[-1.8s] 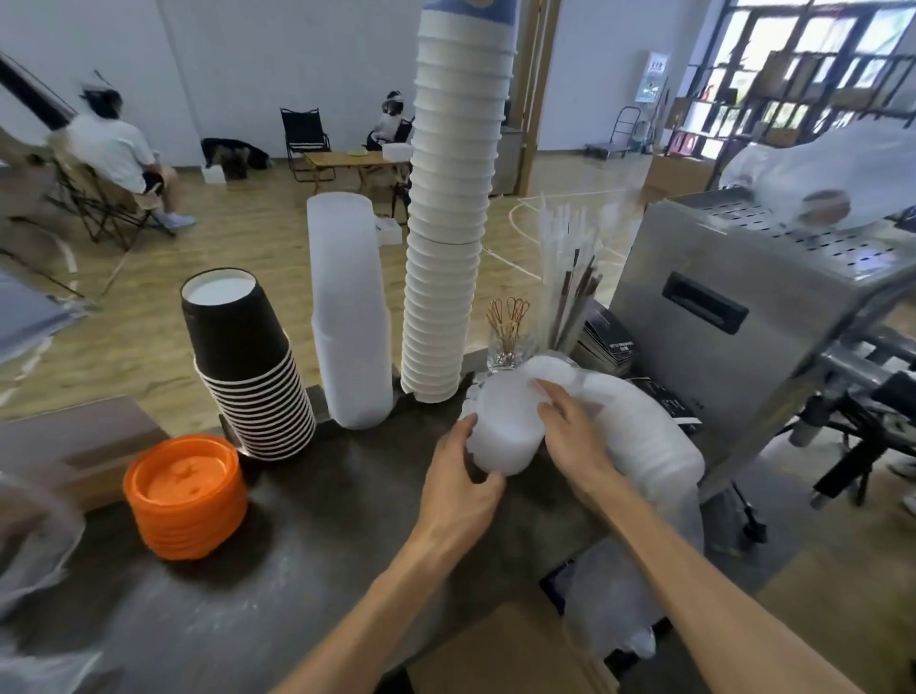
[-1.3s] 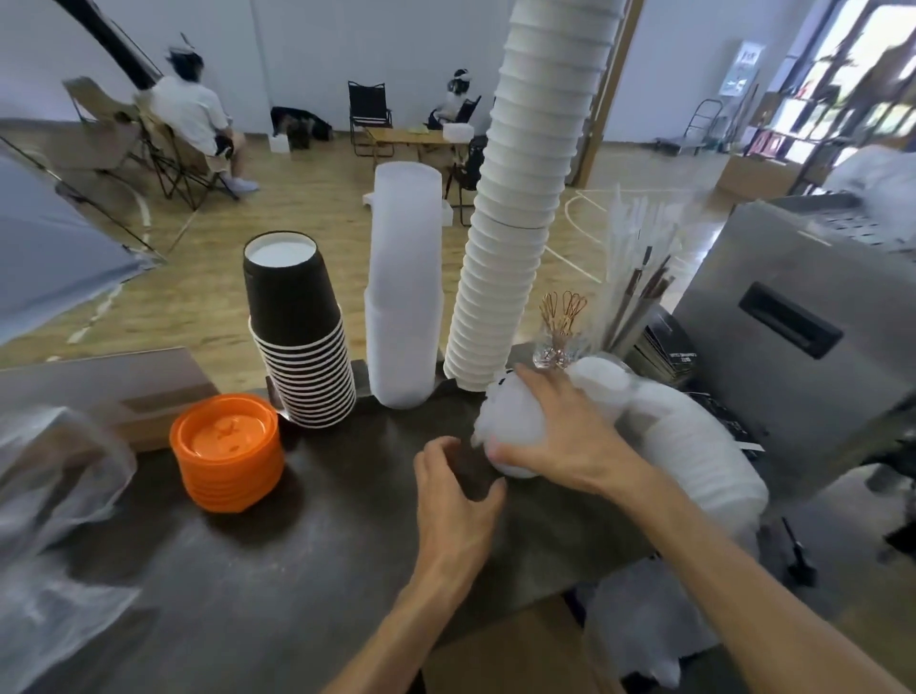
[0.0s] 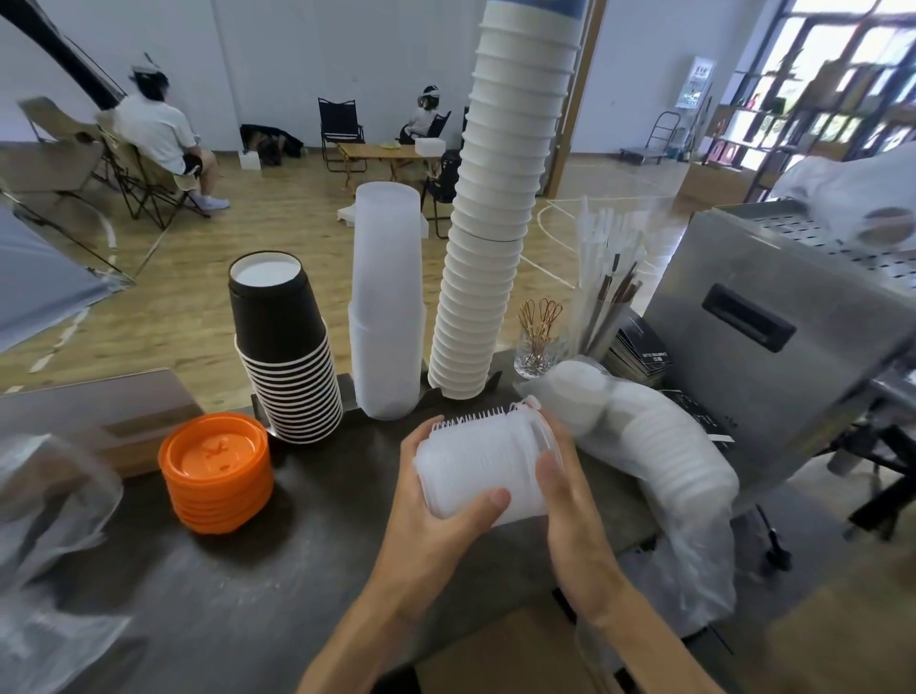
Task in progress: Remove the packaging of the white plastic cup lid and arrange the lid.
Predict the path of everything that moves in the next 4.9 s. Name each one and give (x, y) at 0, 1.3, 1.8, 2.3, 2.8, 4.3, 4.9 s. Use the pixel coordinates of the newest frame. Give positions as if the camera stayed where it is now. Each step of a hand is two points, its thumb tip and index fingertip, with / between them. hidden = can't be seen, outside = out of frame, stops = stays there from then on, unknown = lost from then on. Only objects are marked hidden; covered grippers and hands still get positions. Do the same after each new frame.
stack of translucent lids: (484, 465) (455, 470) (373, 441) (383, 439) stops
stack of white cup lids: (673, 451) (673, 451) (673, 451) (673, 451) (689, 461) (700, 508) (675, 451)
short stack of white cup lids: (575, 395) (575, 395) (575, 395) (575, 395) (575, 395) (626, 440) (550, 451)
clear plastic lid sleeve: (687, 522) (687, 522) (687, 522) (687, 522) (779, 572) outside outside
left hand: (508, 502)/(450, 424) (454, 439)/(462, 461) (331, 465)/(357, 447) (465, 541)/(469, 503) (664, 481)/(670, 455) (644, 421)/(606, 432) (540, 450)/(523, 454)
right hand: (526, 450)/(522, 399) (442, 487)/(463, 402) (340, 468)/(377, 392) (526, 525)/(538, 490) (691, 507)/(733, 486) (764, 548)/(704, 543) (773, 458)/(748, 454)

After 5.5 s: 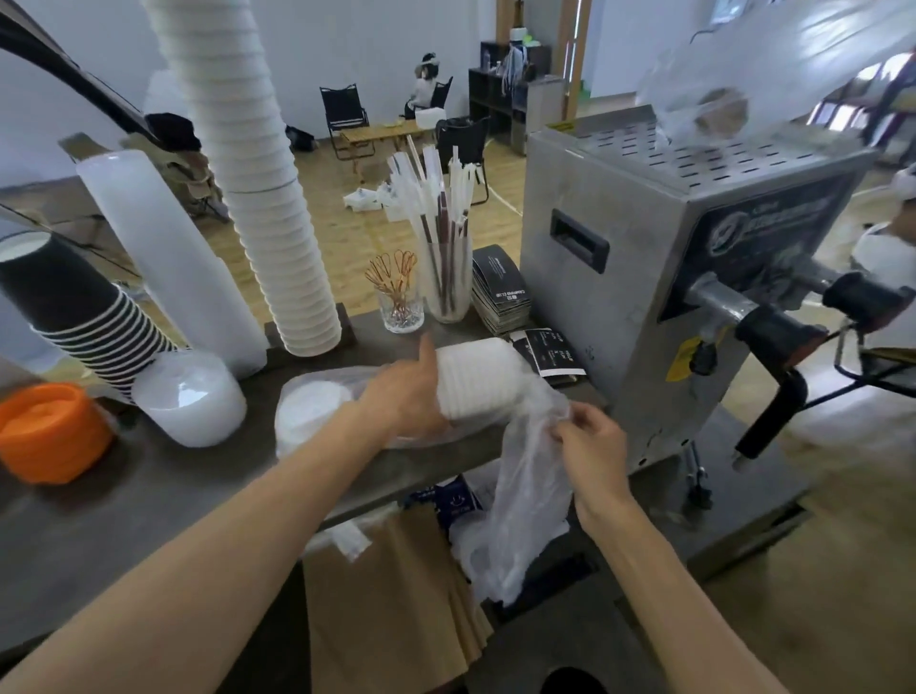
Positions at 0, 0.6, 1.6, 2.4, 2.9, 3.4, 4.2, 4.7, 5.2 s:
stack of white cup lids: (479, 378) (486, 393) (452, 324) (467, 300) (469, 316) (460, 316) stops
clear plastic lid sleeve: (522, 444) (508, 448) (481, 397) (446, 302) (428, 345) (431, 284) (441, 281) (442, 261) (378, 171)
left hand: (453, 426)/(428, 330) (432, 392)/(414, 342) (402, 127)/(399, 172) (410, 131)/(419, 123) (407, 352)/(381, 306) (372, 182)/(384, 191) (393, 198)/(391, 216) (408, 168)/(418, 167) (265, 99)/(276, 81)
right hand: (554, 419)/(550, 406) (491, 441)/(543, 371) (437, 381)/(478, 331) (445, 357)/(487, 334) (442, 367)/(491, 343) (434, 362)/(490, 327) (436, 374)/(487, 335) (436, 375)/(501, 334) (427, 348)/(520, 295)

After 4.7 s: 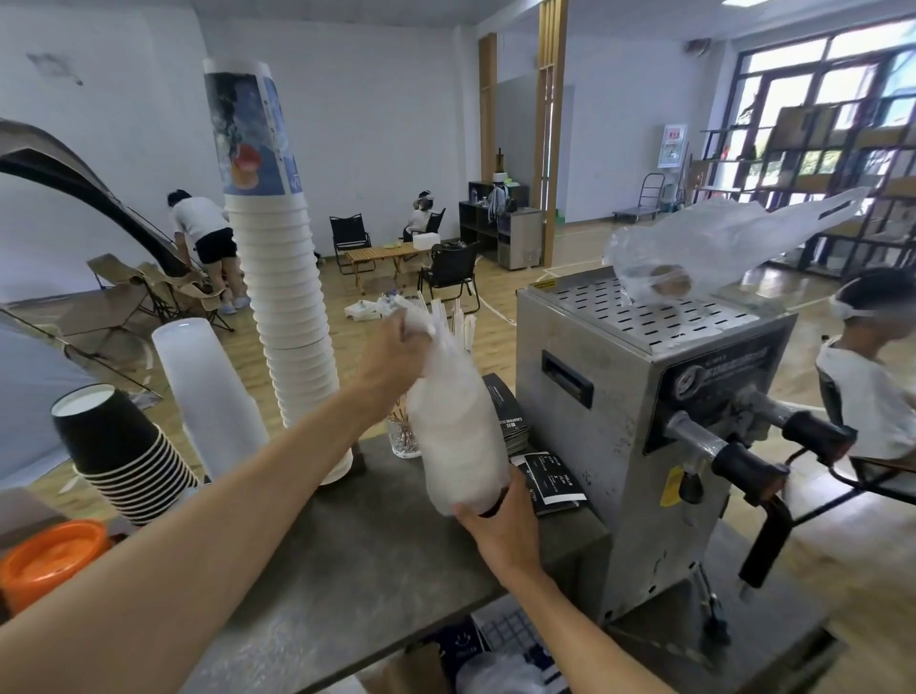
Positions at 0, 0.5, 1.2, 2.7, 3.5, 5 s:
stack of white cup lids: (465, 458) (465, 457) (458, 467) (463, 464) (464, 461) (431, 459)
short stack of white cup lids: hidden hidden hidden (392, 483) (413, 474) (286, 505)
clear plastic lid sleeve: (449, 401) (397, 340) (378, 294) (266, 512) (205, 616) (205, 616)
left hand: (424, 334)/(432, 332) (320, 298)/(328, 281) (334, 213)/(347, 195) (340, 546)/(346, 525) (423, 502)/(395, 427) (289, 534)/(268, 465)
right hand: (444, 506)/(502, 462) (437, 482)/(519, 428) (424, 451)/(468, 408) (433, 451)/(484, 406) (453, 457)/(484, 417) (371, 481)/(397, 427)

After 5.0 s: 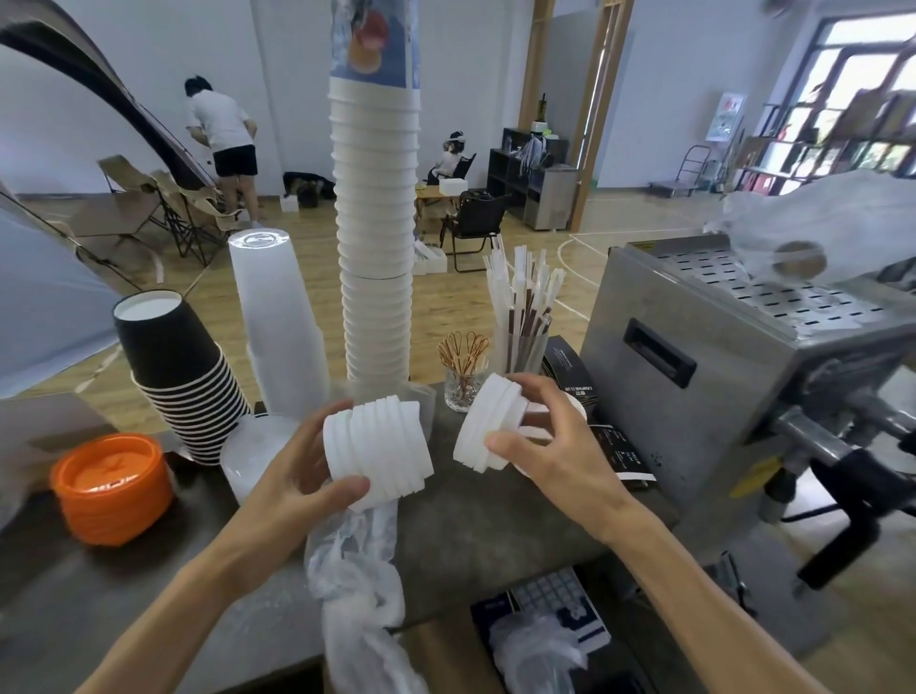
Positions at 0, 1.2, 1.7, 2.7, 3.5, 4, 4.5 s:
stack of white cup lids: (555, 418) (555, 418) (555, 418) (545, 432) (543, 434) (507, 458) (475, 478)
short stack of white cup lids: (378, 451) (399, 499) (418, 491) (414, 475) (447, 493) (421, 491) hidden
left hand: (386, 483)/(358, 405) (390, 562)/(378, 451) (403, 556)/(390, 448) (421, 523)/(391, 446) (435, 497)/(437, 466) (431, 517)/(401, 455) (430, 539)/(403, 443)
right hand: (486, 440)/(502, 383) (472, 453)/(451, 470) (470, 440)/(448, 455) (517, 468)/(589, 423) (532, 463)/(589, 403) (576, 447)/(570, 435) (563, 417)/(524, 432)

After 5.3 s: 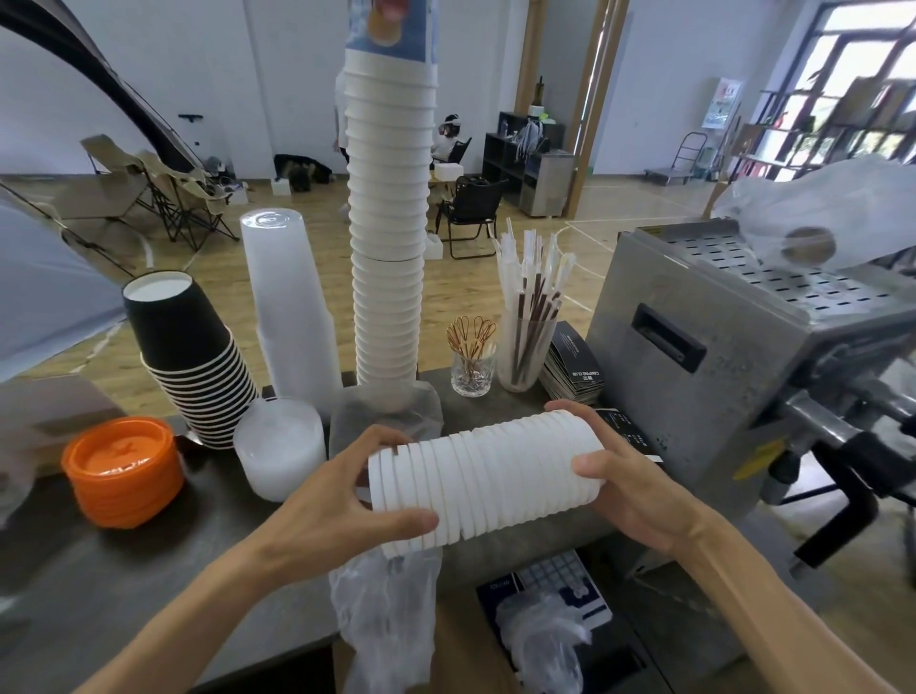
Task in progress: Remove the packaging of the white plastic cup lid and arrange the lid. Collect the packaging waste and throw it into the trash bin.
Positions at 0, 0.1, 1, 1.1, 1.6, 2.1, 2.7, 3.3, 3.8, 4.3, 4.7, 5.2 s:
stack of white cup lids: (485, 478) (486, 480) (511, 407) (504, 391) (460, 373) (462, 372) (455, 383) stops
clear plastic lid sleeve: (385, 580) (385, 580) (392, 540) (392, 531) (392, 579) (419, 615) (418, 671) outside hidden outside outside outside
left hand: (433, 519)/(413, 446) (431, 514)/(413, 451) (448, 503)/(433, 438) (428, 569)/(432, 478) (383, 551)/(402, 558) (362, 557)/(386, 583) (321, 565)/(349, 550) outside outside outside outside outside
right hand: (568, 468)/(544, 413) (569, 477)/(543, 414) (487, 488)/(513, 429) (472, 467)/(495, 419) (418, 442)/(465, 389) (422, 447)/(473, 393) (363, 605)/(355, 559) outside unknown

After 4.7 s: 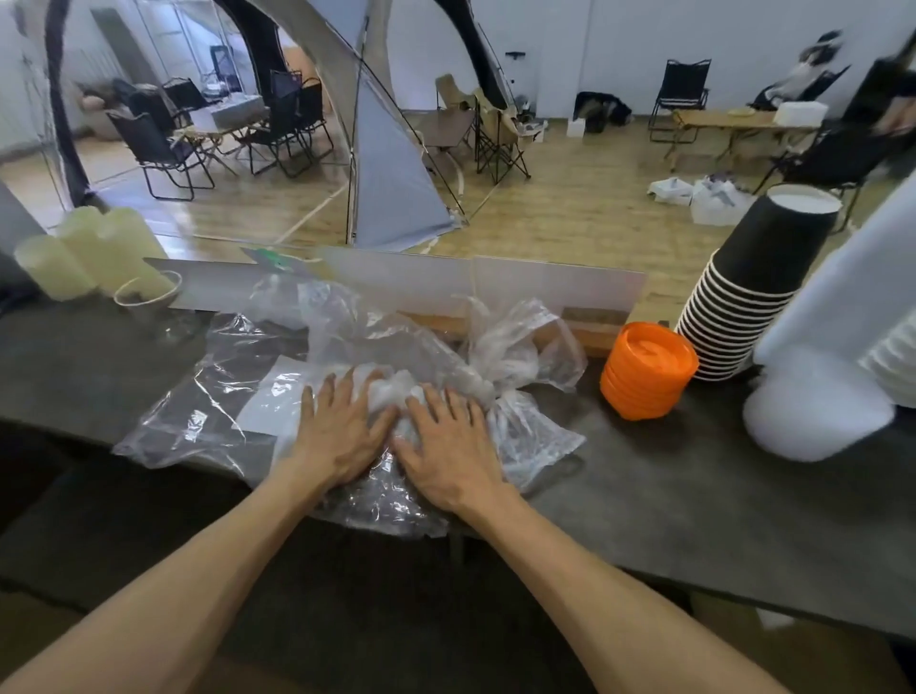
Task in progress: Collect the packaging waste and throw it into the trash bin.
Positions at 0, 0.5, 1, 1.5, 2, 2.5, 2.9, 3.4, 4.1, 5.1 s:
clear plastic lid sleeve: (386, 393) (326, 413) stops
left hand: (393, 406)/(381, 368) (515, 493)/(520, 444) outside outside outside outside outside outside outside (384, 498)/(381, 453)
right hand: (399, 430)/(411, 390) (500, 537)/(522, 479) outside outside outside outside outside outside outside (471, 451)/(499, 401)

